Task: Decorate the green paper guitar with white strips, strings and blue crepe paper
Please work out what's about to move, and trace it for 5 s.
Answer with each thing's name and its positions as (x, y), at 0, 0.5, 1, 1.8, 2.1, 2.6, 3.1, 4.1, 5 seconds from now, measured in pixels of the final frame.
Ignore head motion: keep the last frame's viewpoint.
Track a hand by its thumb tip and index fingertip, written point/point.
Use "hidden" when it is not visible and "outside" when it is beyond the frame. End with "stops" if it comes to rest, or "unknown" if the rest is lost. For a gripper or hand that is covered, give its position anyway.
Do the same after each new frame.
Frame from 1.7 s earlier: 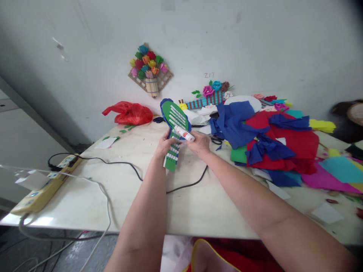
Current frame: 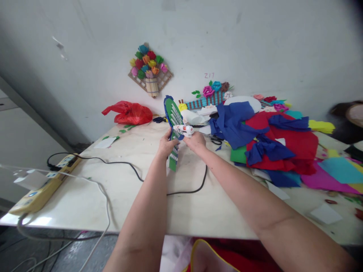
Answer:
white hot glue gun: (185, 131) (187, 130) (188, 129) (187, 130) (187, 130) (187, 130) (188, 128) (191, 126) (190, 124)

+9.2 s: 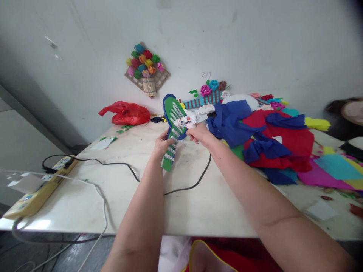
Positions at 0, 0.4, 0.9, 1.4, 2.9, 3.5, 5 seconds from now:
white hot glue gun: (188, 122) (186, 125) (180, 131) (177, 135) (185, 128) stops

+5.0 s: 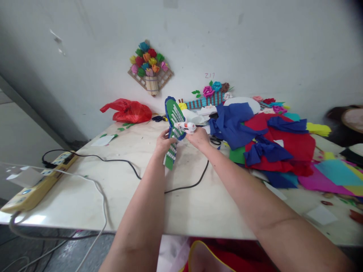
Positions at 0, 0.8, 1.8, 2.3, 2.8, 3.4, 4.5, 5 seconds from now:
white hot glue gun: (187, 128) (179, 138) (179, 137) (177, 136) (176, 136) (176, 136) (183, 130) (197, 124)
right hand: (187, 133)/(188, 133) (186, 140)/(186, 139) (186, 139)/(186, 138) (185, 139)/(185, 137) (183, 140)/(184, 137) (184, 140)/(183, 138) (187, 135)/(187, 134) (190, 128)/(191, 129)

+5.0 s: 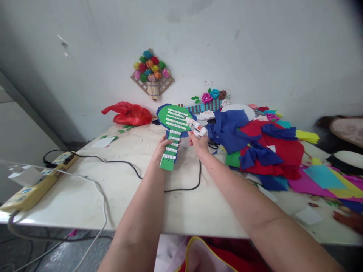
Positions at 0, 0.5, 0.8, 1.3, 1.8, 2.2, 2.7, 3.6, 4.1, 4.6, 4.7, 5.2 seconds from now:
green and blue paper guitar: (175, 131) (176, 132) (179, 133) (164, 128) (162, 112) (174, 115) (180, 123) (173, 120) (178, 123) (171, 131) (171, 133) (176, 122)
white hot glue gun: (196, 128) (213, 132) (210, 135) (192, 137) (183, 147) stops
left hand: (175, 141)/(173, 132) (175, 141)/(174, 133) (178, 141)/(176, 134) (168, 136)/(162, 130) (166, 137)/(162, 123) (166, 141)/(171, 125) (168, 143)/(173, 129) (178, 135)/(173, 129) (182, 136)/(177, 130) (141, 133)/(150, 136) (145, 134)/(149, 136) (156, 134)/(155, 135)
right hand: (189, 132)/(190, 133) (204, 131)/(204, 134) (201, 137)/(201, 138) (194, 143)/(196, 140) (184, 151)/(186, 144) (187, 142)/(189, 141) (190, 137)/(192, 142) (183, 139)/(181, 148) (184, 141)/(181, 141) (190, 144)/(186, 145) (190, 146)/(187, 145) (195, 137)/(189, 139)

